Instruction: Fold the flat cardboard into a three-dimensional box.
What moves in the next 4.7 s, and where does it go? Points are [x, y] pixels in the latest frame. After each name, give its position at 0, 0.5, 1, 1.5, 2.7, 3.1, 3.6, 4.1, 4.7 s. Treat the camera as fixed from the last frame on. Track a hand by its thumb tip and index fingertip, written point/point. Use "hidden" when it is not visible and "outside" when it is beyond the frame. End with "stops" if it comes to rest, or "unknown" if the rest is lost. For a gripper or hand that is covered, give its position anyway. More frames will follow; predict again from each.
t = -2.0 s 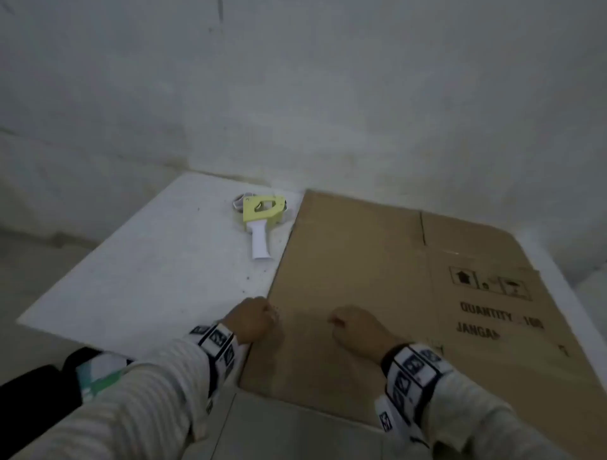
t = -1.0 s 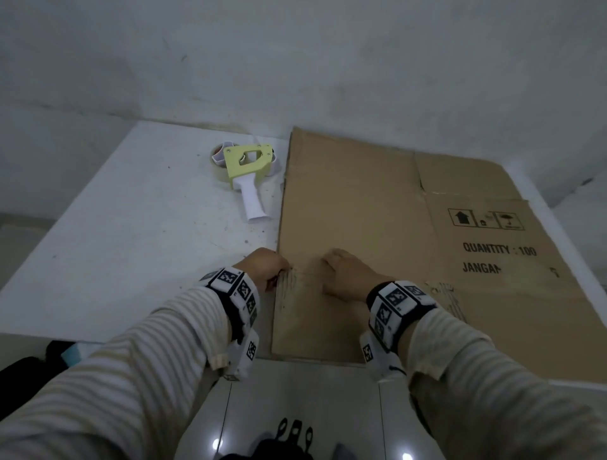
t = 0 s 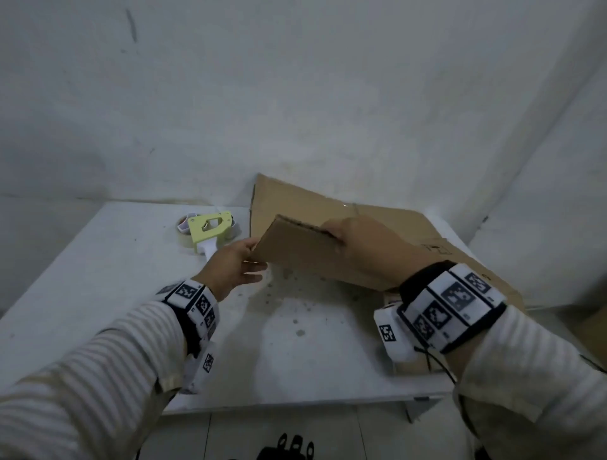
brown cardboard box: [370, 248] [405, 217] [370, 216] [359, 221] [360, 226] [354, 222] [360, 230] [361, 229] [375, 219]
left hand: [255, 247]/[272, 244] [297, 218]/[282, 231] [261, 200]/[267, 207] [246, 193]/[257, 198] [256, 174]/[261, 175] [248, 166]/[247, 189] [273, 190]/[257, 187] [276, 184]/[269, 169] [357, 177]/[329, 174]
right hand: [338, 239]/[320, 238] [394, 137]/[364, 121] [340, 155]/[314, 134] [333, 170]/[329, 167] [342, 246]/[326, 233] [330, 259]/[322, 247] [304, 248]/[297, 235] [394, 187]/[393, 174] [418, 211]/[412, 186]

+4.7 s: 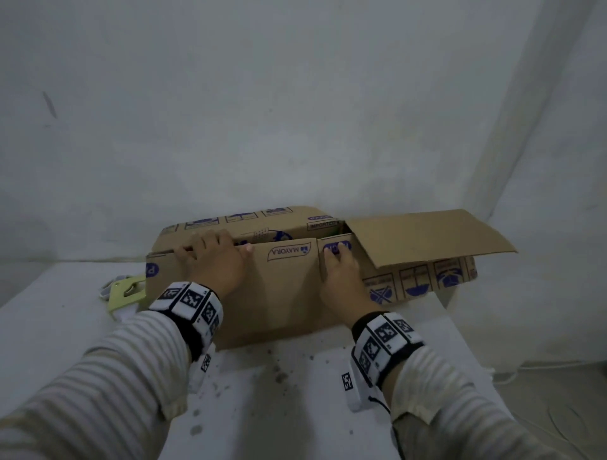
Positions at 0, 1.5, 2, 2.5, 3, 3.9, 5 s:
brown cardboard box: [318, 275] [310, 271] [305, 283] [298, 297] [282, 304] [246, 343] [268, 374]
left hand: [249, 241]/[225, 238] [303, 271]/[299, 273] [290, 279]/[287, 283] [248, 291]/[241, 294] [247, 317]/[240, 315] [167, 334]/[169, 328] [142, 362]/[118, 323]
right hand: [328, 277]/[326, 246] [425, 237]/[432, 240] [446, 243]/[457, 256] [442, 262]/[450, 275] [464, 307]/[475, 326] [402, 326]/[416, 355] [312, 364]/[331, 356]

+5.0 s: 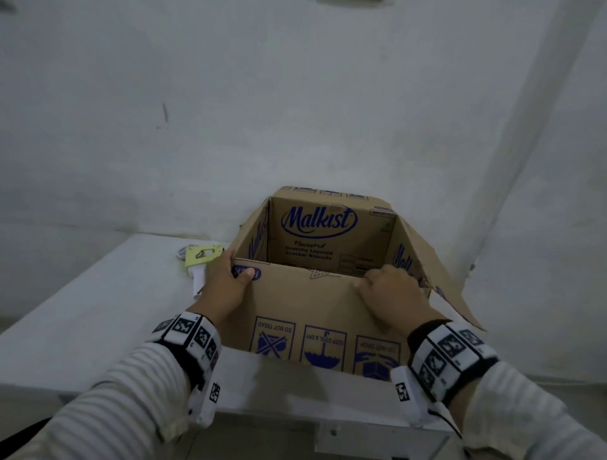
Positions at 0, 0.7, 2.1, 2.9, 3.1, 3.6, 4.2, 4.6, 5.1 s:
brown cardboard box: [327, 285] [305, 274] [317, 273] [347, 284] [339, 282] [322, 278] [303, 283] [290, 278] [308, 269]
left hand: [251, 268]/[232, 247] [217, 268]/[225, 280] [294, 267]/[293, 252] [338, 267]/[318, 248] [337, 267]/[317, 247] [265, 277]/[273, 250] [224, 286]/[249, 251] [240, 243]/[229, 263] [248, 246]/[247, 245]
right hand: [357, 276]/[367, 281] [260, 271]/[268, 266] [301, 275]/[312, 259] [400, 297]/[433, 271] [392, 299]/[399, 276] [327, 311]/[329, 280] [266, 348]/[274, 296] [327, 226]/[328, 205] [319, 259]/[333, 256]

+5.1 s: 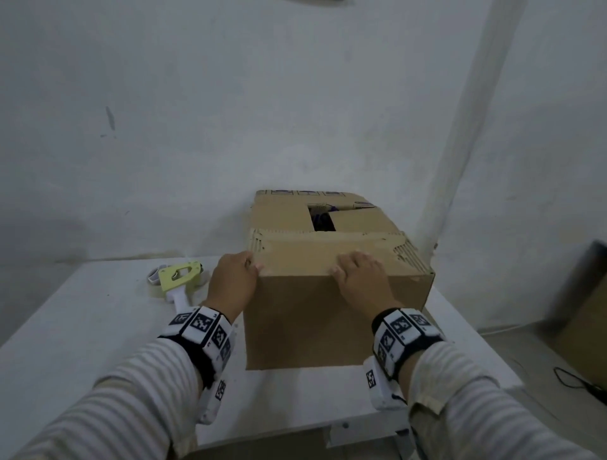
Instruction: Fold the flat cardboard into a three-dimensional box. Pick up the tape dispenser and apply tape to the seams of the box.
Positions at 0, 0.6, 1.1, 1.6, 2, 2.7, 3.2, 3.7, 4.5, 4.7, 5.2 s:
brown cardboard box: [332, 277] [329, 279] [317, 283] [314, 293] [321, 288] [340, 297] [337, 293] [336, 287] stops
yellow and white tape dispenser: [177, 280] [177, 280] [177, 280] [177, 280] [177, 280] [177, 280] [177, 280] [177, 280] [171, 275] [170, 272] [139, 208]
left hand: [257, 261]/[255, 260] [260, 211]/[252, 196] [262, 204]/[259, 208] [271, 195]/[252, 192] [277, 190]/[274, 189] [277, 223]/[279, 217] [259, 227]/[263, 219] [174, 258]/[177, 255] [130, 301]/[131, 300] [132, 302]/[133, 301] [149, 249]/[160, 264]
right hand: [334, 264]/[340, 258] [332, 222]/[340, 222] [359, 221]/[352, 218] [358, 232]/[351, 228] [349, 232]/[342, 226] [321, 233]/[318, 218] [293, 237]/[295, 226] [164, 228]/[169, 223] [171, 298]/[184, 280] [174, 296]/[184, 277] [152, 208]/[162, 214]

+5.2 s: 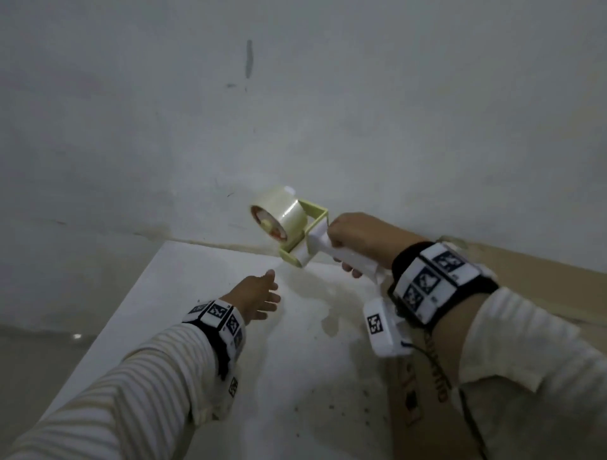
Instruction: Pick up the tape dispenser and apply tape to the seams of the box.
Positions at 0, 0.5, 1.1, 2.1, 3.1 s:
yellow and white tape dispenser: [299, 230] [407, 206] [504, 233] [538, 249] [521, 268]
left hand: [272, 268]/[281, 290] [366, 238]/[396, 246] [449, 265]/[475, 273] [442, 287]/[437, 273] [455, 302]/[415, 291]
right hand: [327, 239]/[332, 247] [486, 228]/[477, 248] [590, 282]/[590, 292] outside [601, 315]/outside

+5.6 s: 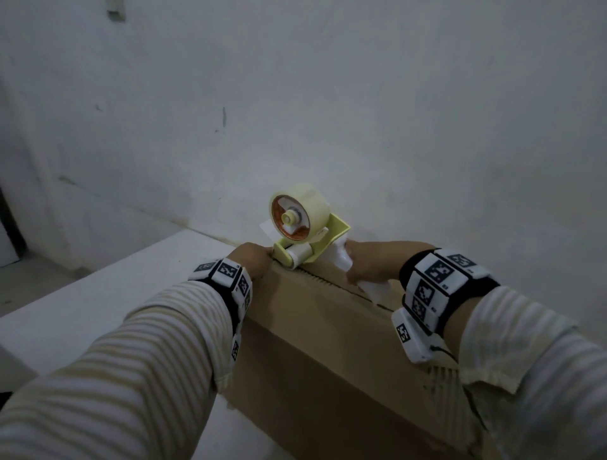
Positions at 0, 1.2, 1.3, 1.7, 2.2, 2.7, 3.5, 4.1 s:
yellow and white tape dispenser: [309, 233] [385, 271] [392, 275] [409, 282] [429, 297] [474, 312] [538, 327] [572, 354]

